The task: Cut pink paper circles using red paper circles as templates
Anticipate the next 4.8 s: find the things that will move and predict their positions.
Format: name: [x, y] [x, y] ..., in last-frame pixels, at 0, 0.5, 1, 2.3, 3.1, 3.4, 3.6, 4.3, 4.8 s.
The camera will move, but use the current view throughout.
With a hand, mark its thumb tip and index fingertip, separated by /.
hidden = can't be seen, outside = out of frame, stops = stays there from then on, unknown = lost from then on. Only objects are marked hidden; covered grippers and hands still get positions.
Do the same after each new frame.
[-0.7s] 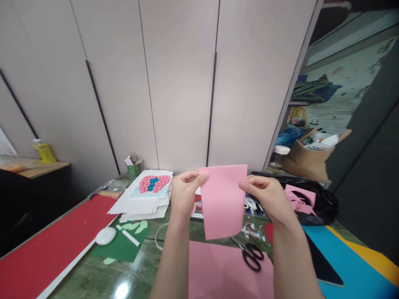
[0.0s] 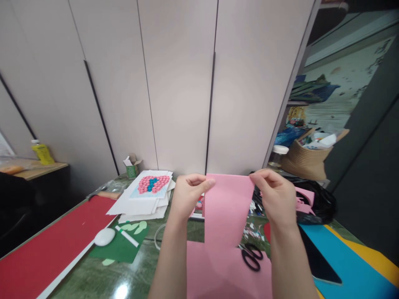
folded pink paper: [227, 208] [221, 198] [220, 198] [221, 208] [238, 189] [236, 186] [235, 183] [233, 183] [232, 185]
left hand: [215, 181]/[213, 187] [205, 173]/[203, 177] [201, 171]/[200, 174] [219, 183]/[217, 188] [221, 187]/[222, 183] [221, 183]/[217, 172] [217, 179]/[209, 165] [212, 178]/[203, 167] [213, 182]/[209, 169]
right hand: [251, 175]/[251, 181] [235, 185]/[239, 191] [235, 185]/[236, 191] [240, 186]/[243, 194] [259, 176]/[259, 179] [265, 174]/[264, 177] [267, 174]/[266, 181] [268, 178]/[266, 185] [262, 176]/[261, 181]

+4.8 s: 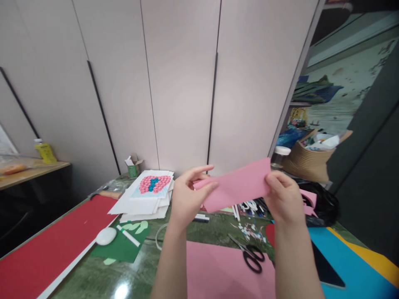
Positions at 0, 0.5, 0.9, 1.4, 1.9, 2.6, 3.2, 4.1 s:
folded pink paper: [235, 186] [238, 203] [233, 177] [234, 176] [230, 174] [226, 174] [225, 171] [222, 169]
left hand: [216, 183]/[212, 169] [221, 204]/[236, 196] [217, 188]/[221, 173] [218, 187]/[222, 170] [216, 186]/[218, 168] [215, 183]/[213, 168] [216, 181]/[212, 167] [213, 179]/[208, 166]
right hand: [266, 176]/[264, 182] [256, 179]/[256, 183] [255, 176]/[252, 180] [249, 177]/[249, 182] [247, 179]/[249, 188] [244, 178]/[249, 188] stops

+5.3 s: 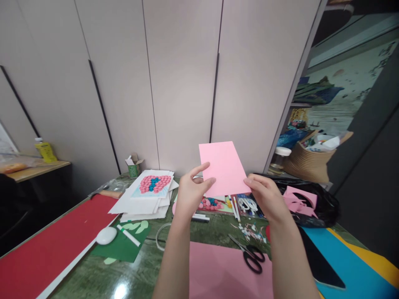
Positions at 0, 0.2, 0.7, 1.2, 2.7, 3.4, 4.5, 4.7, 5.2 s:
folded pink paper: [223, 169] [223, 169] [220, 169] [220, 168] [220, 167] [227, 172] [233, 189] [231, 192] [235, 199]
left hand: [214, 179]/[209, 165] [214, 178]/[209, 165] [213, 179]/[208, 164] [212, 179]/[206, 163] [214, 179]/[207, 162] [222, 184]/[214, 164] [225, 188]/[222, 168] [222, 190]/[220, 169] [228, 192]/[223, 166]
right hand: [245, 181]/[252, 192] [244, 181]/[251, 191] [243, 181]/[249, 195] [242, 184]/[245, 197] [243, 175]/[248, 189] [248, 172]/[253, 186] [250, 172]/[250, 185] [252, 172]/[248, 181] [248, 174]/[254, 189]

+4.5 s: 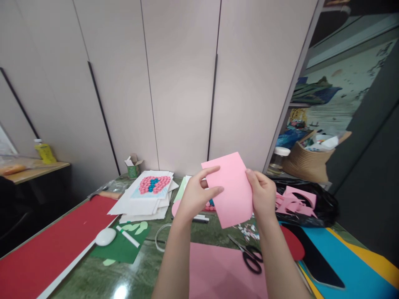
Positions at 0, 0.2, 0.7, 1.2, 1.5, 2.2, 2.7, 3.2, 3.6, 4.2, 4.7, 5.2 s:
folded pink paper: [230, 189] [229, 192] [232, 200] [233, 208] [235, 211] [236, 217] [234, 216] [233, 211] [236, 208] [241, 206] [242, 204] [236, 212]
left hand: [222, 189]/[219, 169] [219, 190]/[218, 169] [225, 192]/[221, 166] [225, 191]/[229, 180] [230, 191]/[232, 187] [228, 187]/[232, 192] [225, 185]/[227, 192] [223, 184]/[225, 192] [223, 183]/[223, 192] [221, 182]/[221, 189] [229, 189]/[226, 176] [228, 191]/[230, 178]
right hand: [248, 172]/[247, 185] [249, 172]/[245, 181] [245, 174]/[251, 189] [245, 176]/[253, 191] [239, 181]/[244, 195] [233, 184]/[235, 194] [233, 181]/[233, 187] [240, 177]/[239, 184] [247, 175]/[245, 181] [256, 173]/[255, 180] [261, 172]/[257, 179] [245, 182]/[245, 185]

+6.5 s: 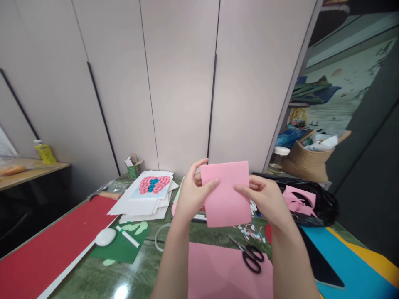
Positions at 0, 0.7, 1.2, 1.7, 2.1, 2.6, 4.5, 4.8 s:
folded pink paper: [226, 194] [227, 195] [229, 191] [228, 190] [230, 189] [230, 188] [214, 176] [227, 183]
red paper circle: [269, 233] [269, 233] [269, 233] [269, 233] [269, 233] [269, 233] hidden [253, 188]
left hand: [218, 179]/[208, 161] [223, 184]/[222, 177] [224, 186]/[225, 182] [223, 181]/[225, 179] [228, 189]/[226, 177] [224, 186]/[225, 178] [211, 174]/[210, 170] [223, 179]/[224, 173]
right hand: [237, 186]/[234, 185] [242, 179]/[242, 185] [247, 175]/[247, 182] [250, 173]/[250, 186] [251, 173]/[252, 188] [256, 174]/[256, 191] unknown

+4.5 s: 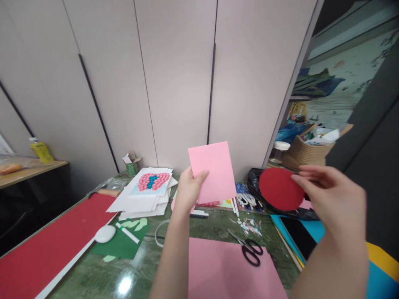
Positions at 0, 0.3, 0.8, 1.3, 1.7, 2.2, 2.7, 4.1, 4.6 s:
folded pink paper: [213, 172] [227, 179] [230, 178] [225, 173] [226, 175] [225, 176] [225, 183] [225, 179] [225, 178]
red paper circle: hidden [254, 184] [237, 177] [228, 173] [227, 173] [227, 175] [227, 181] [225, 177] [225, 177]
left hand: [209, 170]/[208, 166] [222, 175]/[223, 169] [229, 178]/[227, 169] [220, 173]/[220, 165] [221, 174]/[221, 167] [210, 166]/[218, 163] [213, 170]/[223, 170] [221, 175]/[223, 170] [220, 174]/[224, 168]

